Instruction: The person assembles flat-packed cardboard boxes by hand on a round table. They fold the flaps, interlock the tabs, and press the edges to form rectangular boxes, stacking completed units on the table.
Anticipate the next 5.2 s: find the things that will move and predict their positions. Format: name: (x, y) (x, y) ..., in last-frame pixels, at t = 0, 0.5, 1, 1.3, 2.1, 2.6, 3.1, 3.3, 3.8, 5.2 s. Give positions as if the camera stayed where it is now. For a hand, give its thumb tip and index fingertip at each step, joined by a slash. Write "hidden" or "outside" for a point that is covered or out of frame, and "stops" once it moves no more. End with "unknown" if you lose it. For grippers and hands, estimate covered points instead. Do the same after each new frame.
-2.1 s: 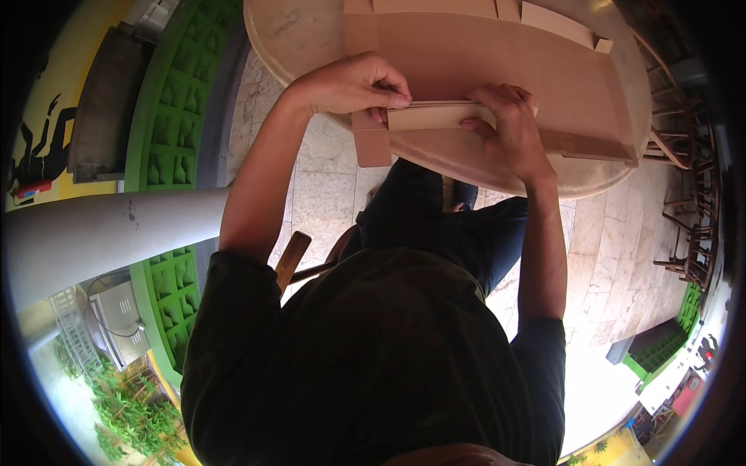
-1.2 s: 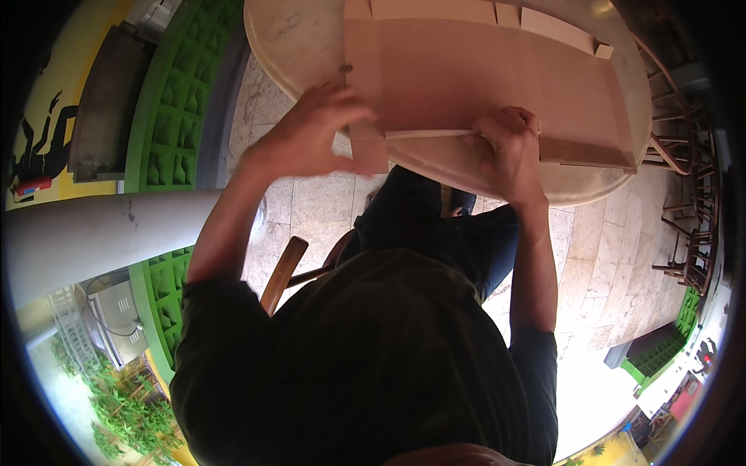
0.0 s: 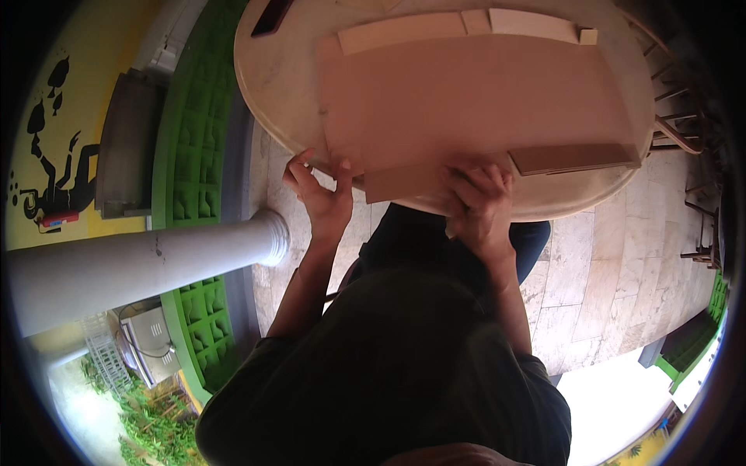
brown cardboard box blank: (484, 99) (494, 98) (501, 96) (501, 96) (504, 100) (612, 107) (591, 108) (592, 114) (580, 110) (680, 117)
brown cardboard box blank: (484, 101) (488, 99) (492, 96) (492, 96) (503, 102) (616, 115) (589, 109) (591, 116) (580, 114) (535, 145)
left hand: (345, 166)/(314, 151) (340, 171)/(328, 152) (357, 180)/(344, 129) (365, 181)/(349, 129) (343, 116)/(341, 97) unknown
right hand: (455, 195)/(446, 174) (449, 194)/(446, 179) (447, 197)/(442, 180) (446, 197)/(440, 177) (619, 132)/(624, 128) (613, 267)/(615, 237) (533, 199)/(525, 187) (568, 228)/(571, 215) (599, 201)/(609, 183) (705, 220)/(706, 194)

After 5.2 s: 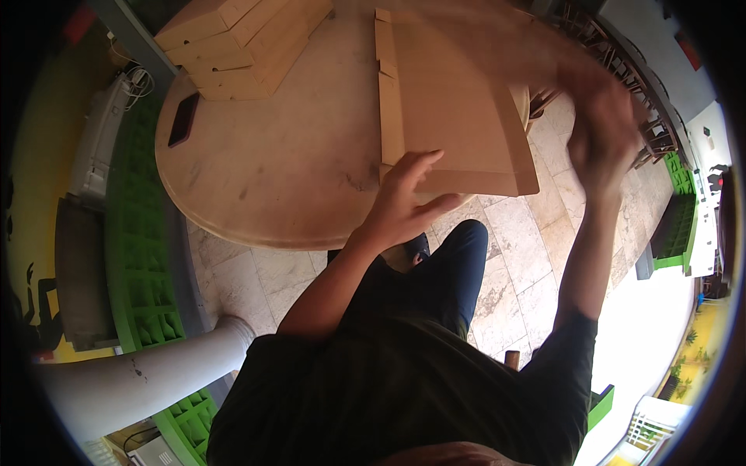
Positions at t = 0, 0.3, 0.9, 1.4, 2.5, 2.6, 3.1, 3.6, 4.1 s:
brown cardboard box blank: (513, 52) (450, 123) (458, 127) (456, 126) (464, 121) (462, 118) (460, 113) (444, 107) (461, 109)
left hand: (446, 188)/(441, 160) (427, 207)/(430, 202) (446, 227)/(442, 236) (453, 225)/(448, 236) (444, 235)/(443, 228) (440, 243)/(437, 238) (424, 226)/(433, 225) (460, 209)/(448, 207) (448, 194)/(440, 199)
right hand: (584, 108)/(567, 88) (479, 251)/(468, 230) (469, 239)/(462, 226) (472, 238)/(462, 225) (451, 211)/(448, 213) (451, 215)/(452, 223) (548, 184)/(547, 181) (488, 195)/(484, 196) (457, 207)/(465, 212)

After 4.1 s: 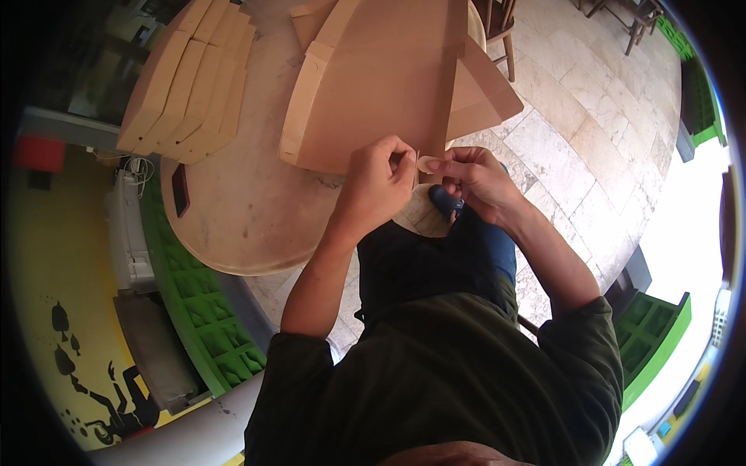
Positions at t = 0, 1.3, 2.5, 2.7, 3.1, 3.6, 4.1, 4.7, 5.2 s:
brown cardboard box blank: (385, 64) (391, 73) (389, 71) (391, 69) (395, 79) (388, 74) (385, 76) stops
left hand: (414, 155)/(409, 163) (408, 158)/(413, 149) (411, 166)/(412, 170) (413, 167)/(412, 170) (427, 193)/(401, 185) (479, 99)/(459, 89) (435, 98)/(434, 94) (433, 106)/(433, 107) (431, 108)/(431, 110)
right hand: (431, 163)/(443, 165) (420, 168)/(430, 173) (421, 164)/(422, 173) (419, 166)/(422, 173) (445, 101)/(448, 117) (451, 125)/(448, 125) (453, 110)/(452, 116) stops

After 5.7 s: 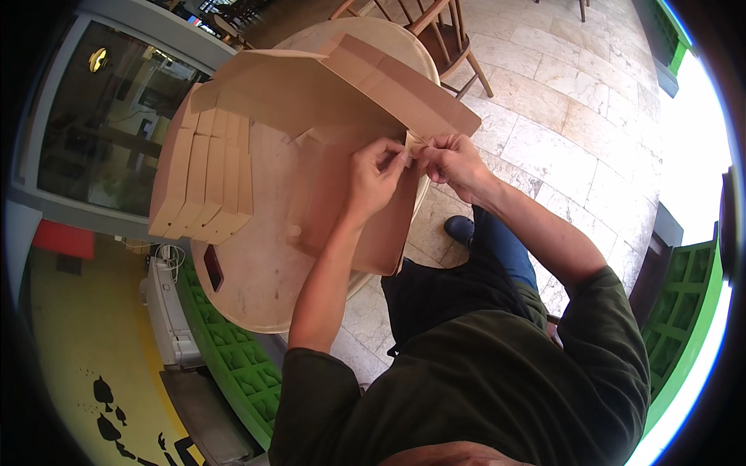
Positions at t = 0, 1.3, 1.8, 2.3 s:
brown cardboard box blank: (350, 137) (343, 171) (352, 153) (338, 169)
left hand: (404, 155)/(405, 152) (395, 145)/(396, 143) (415, 137)/(409, 131) (419, 156)/(404, 145)
right hand: (413, 152)/(418, 160) (423, 148)/(423, 130) (426, 136)/(425, 88) (390, 153)/(370, 142)

